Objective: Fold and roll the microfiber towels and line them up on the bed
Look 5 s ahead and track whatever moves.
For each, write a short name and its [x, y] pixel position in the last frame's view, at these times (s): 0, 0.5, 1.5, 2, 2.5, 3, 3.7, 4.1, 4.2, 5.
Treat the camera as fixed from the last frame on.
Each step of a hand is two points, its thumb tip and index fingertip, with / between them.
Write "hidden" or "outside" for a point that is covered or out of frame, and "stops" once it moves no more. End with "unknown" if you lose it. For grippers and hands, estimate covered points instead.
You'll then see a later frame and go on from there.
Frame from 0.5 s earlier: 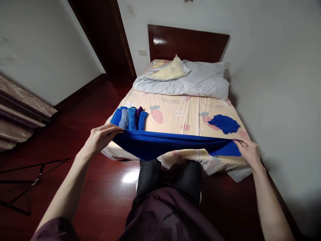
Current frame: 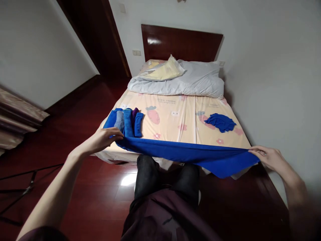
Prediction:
blue microfiber towel: [188, 153] [188, 127] [182, 137] [181, 140] stops
left hand: [122, 136]/[123, 139] [144, 107]/[146, 109] [144, 146]/[147, 146] [159, 141]/[161, 135] [172, 142]/[173, 136] [172, 141]/[173, 135] [172, 141]/[173, 135] [192, 143]/[192, 138] [184, 142]/[184, 137] [191, 140]/[191, 133]
right hand: [247, 150]/[248, 151] [243, 121]/[238, 121] [218, 154]/[214, 153] [200, 145]/[199, 142] [173, 141]/[172, 136] [184, 142]/[185, 137] [207, 145]/[209, 140] stops

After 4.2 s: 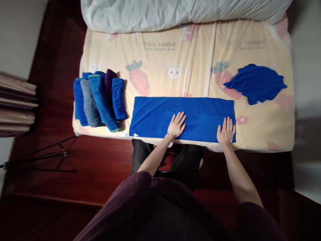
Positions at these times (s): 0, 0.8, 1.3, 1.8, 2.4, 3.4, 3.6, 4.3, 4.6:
left hand: [185, 124]/[186, 115] [196, 120]/[197, 109] [153, 106]/[152, 97] [144, 102]/[141, 94] [144, 108]/[139, 100] [143, 111]/[139, 103] [139, 123]/[137, 114] [141, 151]/[138, 144] [144, 155]/[140, 148]
right hand: [220, 127]/[225, 118] [220, 127]/[225, 118] [219, 126]/[225, 117] [220, 126]/[225, 118] [214, 122]/[219, 114] [217, 121]/[221, 112] [224, 124]/[227, 115] [223, 155]/[227, 147] [190, 153]/[191, 147]

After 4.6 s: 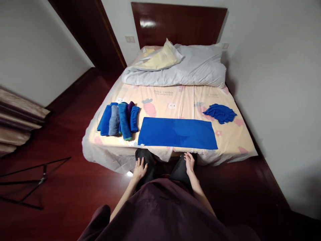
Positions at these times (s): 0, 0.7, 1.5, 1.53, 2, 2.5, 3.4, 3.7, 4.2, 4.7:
blue microfiber towel: [178, 133] [178, 133] [178, 133] [178, 133] [178, 133] [179, 130] [181, 118] [178, 117] [171, 126] [170, 111]
left hand: [146, 164]/[143, 158] [159, 148]/[161, 145] [179, 119]/[180, 119] [179, 119]/[181, 119] [180, 118]/[180, 117] [180, 113]/[181, 113] [166, 96]/[164, 94] [156, 97]/[155, 94] [143, 104]/[144, 101] [150, 94]/[149, 92]
right hand: [187, 155]/[187, 152] [176, 145]/[176, 145] [177, 148]/[175, 145] [177, 148]/[175, 145] [177, 149]/[175, 146] [181, 145]/[178, 149] [211, 112]/[214, 111] [210, 109]/[213, 107] [209, 114]/[210, 111] [195, 99]/[198, 97]

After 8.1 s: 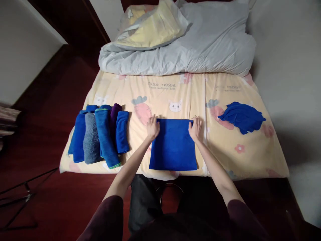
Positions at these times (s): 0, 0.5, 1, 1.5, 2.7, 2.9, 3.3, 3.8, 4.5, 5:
left hand: [160, 123]/[159, 118] [169, 134]/[169, 125] [164, 152]/[163, 142] [159, 167]/[157, 156] unknown
right hand: [189, 123]/[189, 120] [178, 134]/[180, 125] [181, 153]/[183, 143] [183, 164]/[186, 153] [196, 173]/[194, 164] [195, 173]/[194, 165] [195, 173]/[192, 169] [193, 166]/[194, 164] stops

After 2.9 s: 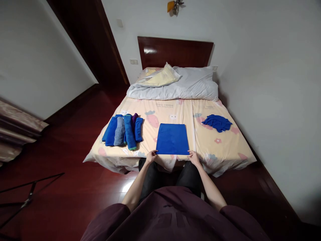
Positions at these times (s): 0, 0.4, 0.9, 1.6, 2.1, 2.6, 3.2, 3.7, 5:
blue microfiber towel: [173, 139] [172, 141] [172, 139] [172, 141] [172, 141] [172, 141] [173, 141] [172, 145] [172, 146]
left hand: [156, 156]/[158, 152] [156, 153]/[157, 151] [157, 147]/[158, 147] [157, 147]/[157, 149] [157, 148]/[157, 149] [162, 151]/[164, 148] [160, 152]/[166, 149] [158, 156]/[164, 153] [158, 150]/[157, 154]
right hand: [188, 156]/[187, 152] [188, 156]/[186, 154] [186, 149]/[187, 150] [187, 150]/[188, 153] [187, 150]/[187, 152] [180, 152]/[178, 148] [181, 154]/[177, 149] [186, 157]/[179, 153] [186, 150]/[188, 155]

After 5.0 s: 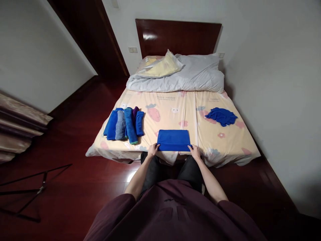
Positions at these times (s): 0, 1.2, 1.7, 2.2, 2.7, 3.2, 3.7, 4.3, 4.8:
left hand: [159, 144]/[158, 148] [160, 145]/[158, 148] [159, 146]/[159, 146] [165, 151]/[168, 145] [159, 150]/[166, 147] [159, 145]/[159, 143] [158, 145]/[157, 145] [159, 147]/[158, 146] [159, 146]/[160, 143]
right hand: [188, 145]/[190, 149] [188, 145]/[190, 149] [188, 146]/[190, 146] [184, 151]/[181, 146] [188, 151]/[182, 148] [188, 145]/[187, 145] unknown

